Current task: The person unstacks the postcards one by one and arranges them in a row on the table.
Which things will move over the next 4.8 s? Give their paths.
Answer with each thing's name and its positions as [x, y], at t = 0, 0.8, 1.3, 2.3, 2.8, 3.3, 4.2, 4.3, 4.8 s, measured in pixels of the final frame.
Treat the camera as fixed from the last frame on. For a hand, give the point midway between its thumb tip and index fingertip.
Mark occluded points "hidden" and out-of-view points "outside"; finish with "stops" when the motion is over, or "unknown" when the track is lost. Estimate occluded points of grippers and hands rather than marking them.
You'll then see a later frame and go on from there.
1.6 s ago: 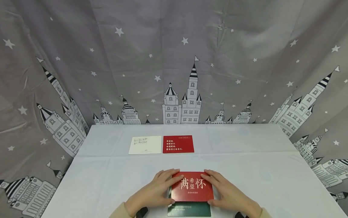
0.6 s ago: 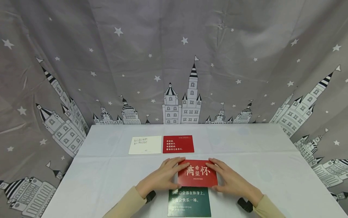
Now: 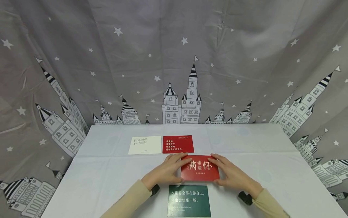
red postcard with large characters: [200, 168] [203, 161] [205, 158] [207, 151] [209, 150] [210, 147] [210, 144] stops
left hand: [181, 168] [185, 162] [187, 159] [190, 153] [191, 150] unknown

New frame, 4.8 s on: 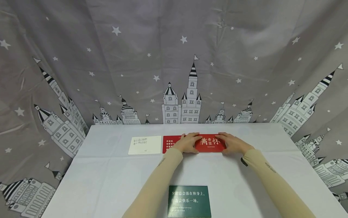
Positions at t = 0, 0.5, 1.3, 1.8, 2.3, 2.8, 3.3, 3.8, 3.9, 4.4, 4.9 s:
left hand: [194, 144] [194, 144] [191, 144] [187, 147] [184, 152] [182, 159] [179, 167] [175, 176] [174, 177] [176, 192] [179, 205]
right hand: [212, 143] [212, 143] [211, 143] [210, 145] [209, 147] [205, 153] [200, 165] [197, 177] [196, 179] [193, 192] [190, 203]

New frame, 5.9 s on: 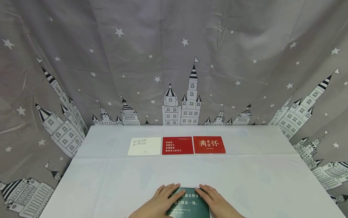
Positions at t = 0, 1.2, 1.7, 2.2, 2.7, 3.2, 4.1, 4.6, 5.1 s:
green postcard: [188, 203] [186, 199] [180, 197] [174, 196] [166, 192] [160, 189] [150, 185] [144, 185] [140, 182]
left hand: [177, 207] [172, 201] [166, 200] [159, 197] [151, 194] [146, 190] [136, 187] [131, 185] [126, 183]
right hand: [188, 205] [188, 199] [184, 198] [178, 197] [171, 193] [167, 189] [156, 185] [150, 184] [146, 182]

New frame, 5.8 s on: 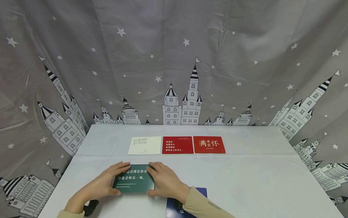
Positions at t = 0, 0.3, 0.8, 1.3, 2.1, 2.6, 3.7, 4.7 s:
green postcard: [134, 179] [131, 178] [128, 176] [125, 174] [121, 171] stops
left hand: [120, 179] [118, 178] [114, 177] [111, 175] unknown
right hand: [140, 179] [137, 178] [133, 176] [130, 174] [126, 171] [125, 171] [126, 170] [140, 169]

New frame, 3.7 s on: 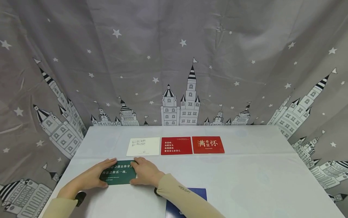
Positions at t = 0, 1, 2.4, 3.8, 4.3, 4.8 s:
left hand: [107, 173] [122, 171] [140, 174] [158, 179] [164, 186] [167, 192]
right hand: [125, 172] [139, 170] [166, 166] [187, 167] [190, 172] [192, 183]

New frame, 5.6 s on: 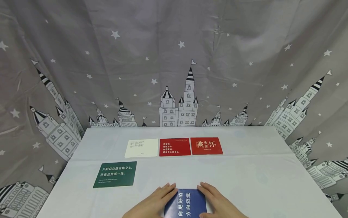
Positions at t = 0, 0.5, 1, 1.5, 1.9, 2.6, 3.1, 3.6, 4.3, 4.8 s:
blue postcard: [185, 205] [186, 205] [185, 205] [185, 204] [185, 201] [180, 195] [177, 190] [173, 186] [169, 183] [165, 181]
left hand: [172, 205] [172, 207] [172, 207] [173, 207] [171, 202] [162, 195] [158, 190] [154, 187] [150, 183] [146, 181]
right hand: [190, 199] [187, 206] [187, 207] [188, 206] [189, 201] [185, 196] [183, 190] [179, 185] [176, 182] [172, 180]

